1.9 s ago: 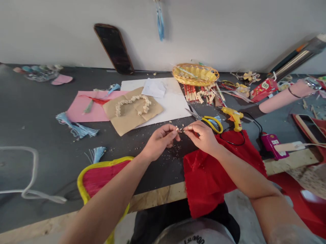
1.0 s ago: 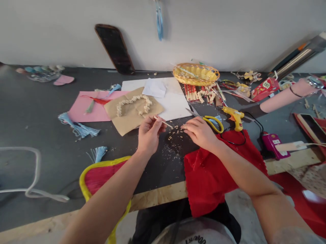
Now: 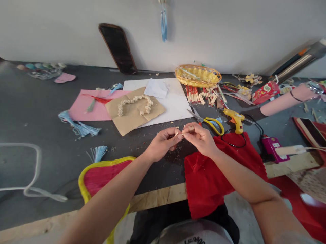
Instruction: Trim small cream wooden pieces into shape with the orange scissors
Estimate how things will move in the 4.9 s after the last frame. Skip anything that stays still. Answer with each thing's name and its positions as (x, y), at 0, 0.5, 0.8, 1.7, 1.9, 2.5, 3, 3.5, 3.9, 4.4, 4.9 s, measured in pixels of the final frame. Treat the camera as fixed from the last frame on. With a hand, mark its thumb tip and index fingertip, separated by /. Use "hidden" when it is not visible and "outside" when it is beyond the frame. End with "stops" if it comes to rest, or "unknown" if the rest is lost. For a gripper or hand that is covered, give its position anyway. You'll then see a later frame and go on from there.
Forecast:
scissors with orange and yellow handles: (203, 121) (201, 121) (201, 121) (187, 132) (187, 133) (187, 133) (187, 133) (193, 126) (191, 134) (193, 132) (194, 131)
thin cream wooden stick: (178, 133) (177, 129) (177, 129) (173, 133) (173, 133) (174, 132) (174, 132) (175, 129) (182, 139) (185, 138) (185, 140)
left hand: (183, 135)/(180, 140) (179, 131)/(178, 136) (179, 130)/(177, 136) (175, 131)/(172, 134) (176, 132)/(174, 134) (175, 130)/(173, 135) (176, 132)/(173, 134) (179, 130)/(178, 135) (189, 142)/(184, 150) (185, 138)/(185, 139) (187, 140)/(187, 141)
right hand: (186, 134)/(183, 133) (204, 127)/(208, 118) (204, 129)/(206, 119) (186, 149)/(184, 125) (187, 148)/(184, 125) (186, 145)/(184, 126) (187, 144)/(185, 126) (189, 137)/(191, 119) (187, 147)/(187, 130) (188, 144)/(188, 130) (188, 144)/(188, 130)

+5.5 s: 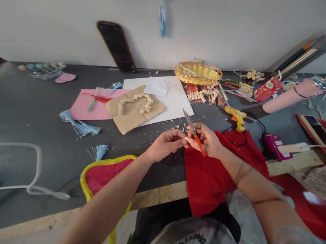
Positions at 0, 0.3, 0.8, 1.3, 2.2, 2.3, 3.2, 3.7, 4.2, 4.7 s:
scissors with orange and yellow handles: (194, 131) (191, 132) (188, 132) (188, 133) (189, 133) (189, 134) (201, 119) stops
thin cream wooden stick: (185, 139) (180, 132) (170, 130) (170, 131) (171, 130) (171, 130) (154, 114) (148, 113) (148, 113) (158, 118)
left hand: (189, 141)/(186, 141) (182, 135)/(181, 134) (175, 131)/(173, 129) (175, 131)/(174, 132) (174, 130)/(174, 131) (174, 130)/(173, 131) (158, 115)/(157, 116) (151, 113)/(152, 117) (151, 114)/(151, 115) (162, 119)/(163, 113)
right hand: (188, 142)/(188, 129) (188, 142)/(188, 127) (189, 140)/(186, 128) (187, 140)/(184, 128) (186, 143)/(184, 128) (186, 142)/(185, 127) (204, 121)/(202, 119) (193, 128)/(189, 129) (172, 121)/(172, 121) (180, 122)/(178, 122)

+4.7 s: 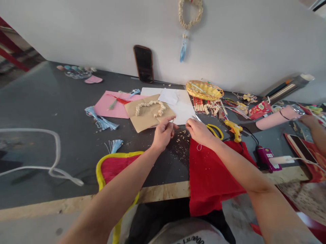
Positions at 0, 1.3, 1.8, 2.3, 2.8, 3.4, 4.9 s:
thin cream wooden stick: (171, 122) (173, 122) (175, 123) (172, 116) (167, 122) (162, 131) (170, 117)
left hand: (174, 123)/(175, 118) (173, 123)/(174, 122) (177, 126)/(176, 122) (175, 117)/(173, 119) (170, 123)/(169, 123) (165, 132)/(163, 132) (173, 119)/(172, 119)
right hand: (187, 127)/(185, 128) (206, 128)/(202, 128) (208, 127)/(205, 128) (199, 142)/(197, 144) (201, 141)/(198, 144) (199, 138)/(197, 141) (195, 131)/(192, 131)

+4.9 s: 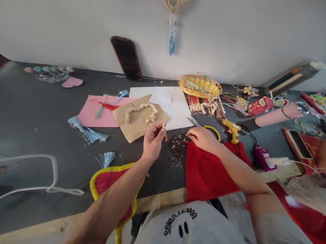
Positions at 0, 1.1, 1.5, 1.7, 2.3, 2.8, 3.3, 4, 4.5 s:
thin cream wooden stick: (163, 126) (165, 126) (168, 128) (169, 128) (174, 133) (177, 134) (180, 134) (184, 138) (184, 138)
small cream wooden cluster: (147, 121) (147, 121) (147, 121) (147, 121) (147, 121) (164, 128) (184, 135) (186, 139) (187, 139)
left hand: (166, 128)/(165, 127) (168, 129)/(167, 126) (171, 130)/(170, 131) (171, 131)/(170, 129) (176, 136)/(175, 135) (149, 122)/(146, 124) (186, 137)/(185, 135) (185, 140)/(184, 140) (185, 141)/(184, 141)
right hand: (191, 136)/(188, 136) (182, 141)/(183, 142) (201, 131)/(201, 129) (206, 134)/(206, 129) (202, 137)/(204, 127) (204, 138)/(203, 129) (187, 139)/(184, 135) (187, 141)/(185, 139) (188, 140)/(185, 139)

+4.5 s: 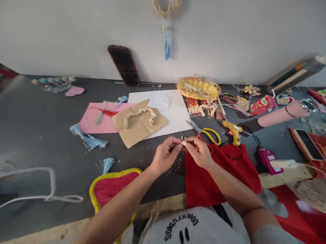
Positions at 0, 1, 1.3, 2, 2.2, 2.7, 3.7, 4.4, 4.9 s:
scissors with orange and yellow handles: (200, 132) (200, 132) (200, 132) (200, 132) (200, 132) (200, 132) (201, 132) (219, 120) (185, 143)
thin cream wooden stick: (181, 143) (181, 144) (181, 144) (181, 144) (182, 143) (175, 138) (175, 136) (175, 138) (171, 138)
small cream wooden cluster: (184, 143) (184, 144) (184, 144) (184, 144) (184, 143) (175, 126) (156, 124) stops
left hand: (182, 145)/(182, 145) (182, 146)/(182, 147) (182, 146)/(182, 147) (182, 146)/(182, 147) (182, 146)/(182, 147) (177, 138)/(176, 141) (176, 138)/(176, 138) (176, 138)/(172, 138) (175, 138)/(168, 140)
right hand: (185, 145)/(183, 144) (186, 145)/(183, 146) (185, 145)/(183, 145) (186, 146)/(183, 145) (185, 145)/(183, 145) (174, 129)/(174, 128) (208, 142)/(208, 131) (211, 135)/(221, 115) (182, 160)/(183, 138)

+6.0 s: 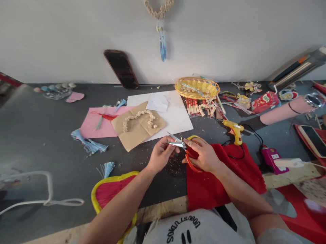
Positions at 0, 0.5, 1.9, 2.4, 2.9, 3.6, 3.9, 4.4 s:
left hand: (176, 143)/(174, 145) (177, 145)/(174, 147) (178, 146)/(175, 149) (179, 145)/(176, 147) (179, 147)/(175, 149) (179, 151)/(176, 151) (180, 151)/(176, 152) (179, 145)/(177, 147)
right hand: (184, 158)/(183, 139) (184, 159)/(184, 140) (183, 160)/(183, 141) (184, 158)/(184, 141) (184, 160)/(183, 141) (183, 165)/(182, 142) (183, 163)/(182, 142) (183, 159)/(184, 141)

